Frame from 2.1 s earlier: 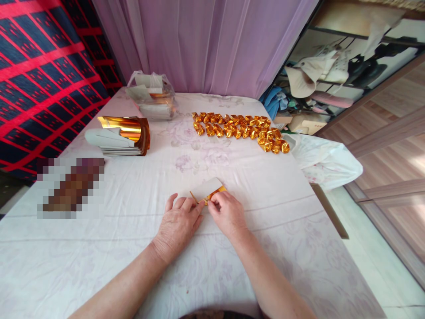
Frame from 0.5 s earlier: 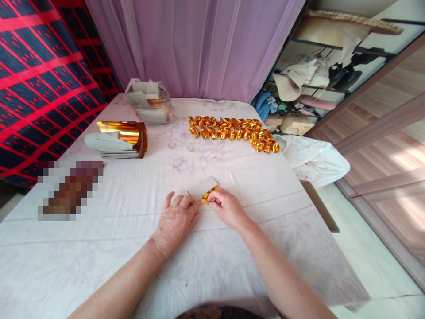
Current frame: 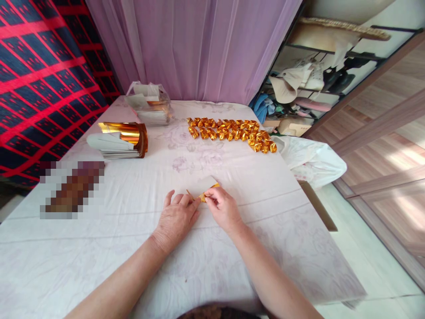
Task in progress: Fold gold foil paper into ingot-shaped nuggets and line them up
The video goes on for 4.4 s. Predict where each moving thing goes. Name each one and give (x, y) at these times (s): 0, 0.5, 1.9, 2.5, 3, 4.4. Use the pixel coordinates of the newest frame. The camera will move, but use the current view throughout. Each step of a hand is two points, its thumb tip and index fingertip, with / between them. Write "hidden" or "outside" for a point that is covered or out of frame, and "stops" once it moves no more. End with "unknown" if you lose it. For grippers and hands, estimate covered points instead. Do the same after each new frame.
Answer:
right hand: (209, 198)/(205, 197) (207, 200)/(203, 202) (208, 209)/(200, 201) stops

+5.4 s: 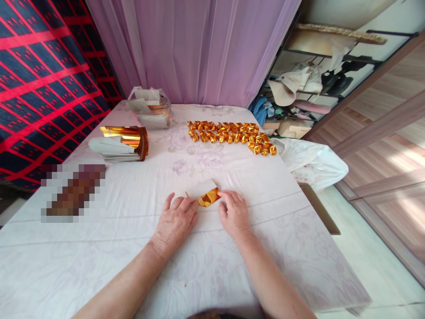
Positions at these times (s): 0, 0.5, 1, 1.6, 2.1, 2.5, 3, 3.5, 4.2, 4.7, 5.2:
left hand: (194, 212)/(198, 203) (194, 211)/(198, 202) (194, 211)/(199, 203) (195, 215)/(200, 205) (195, 215)/(201, 206) stops
right hand: (224, 203)/(217, 195) (218, 208)/(209, 202) (211, 209)/(204, 207) (208, 212)/(202, 209) (209, 211)/(205, 210) (210, 210)/(207, 211) (211, 210)/(207, 211) (211, 207)/(210, 209) stops

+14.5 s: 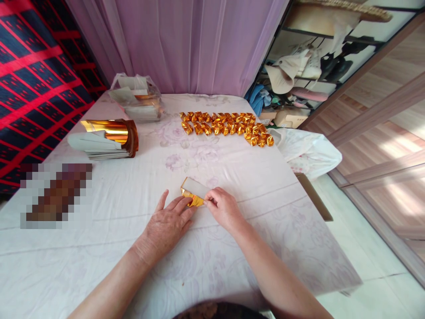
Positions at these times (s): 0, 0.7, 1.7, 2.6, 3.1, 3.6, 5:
gold foil paper sheet: (195, 192) (195, 194) (194, 196) (194, 201) (196, 206) (197, 205) (197, 200)
left hand: (190, 217)/(196, 209) (183, 206)/(187, 203) (185, 207)/(186, 195) (190, 210)/(187, 201) (188, 207)/(188, 208) (188, 206)/(187, 208) (187, 202)/(183, 207)
right hand: (207, 201)/(206, 203) (207, 201)/(201, 203) (201, 208)/(198, 201) (205, 205)/(199, 203) (207, 206)/(202, 207) (208, 203)/(206, 207) (208, 198)/(206, 203)

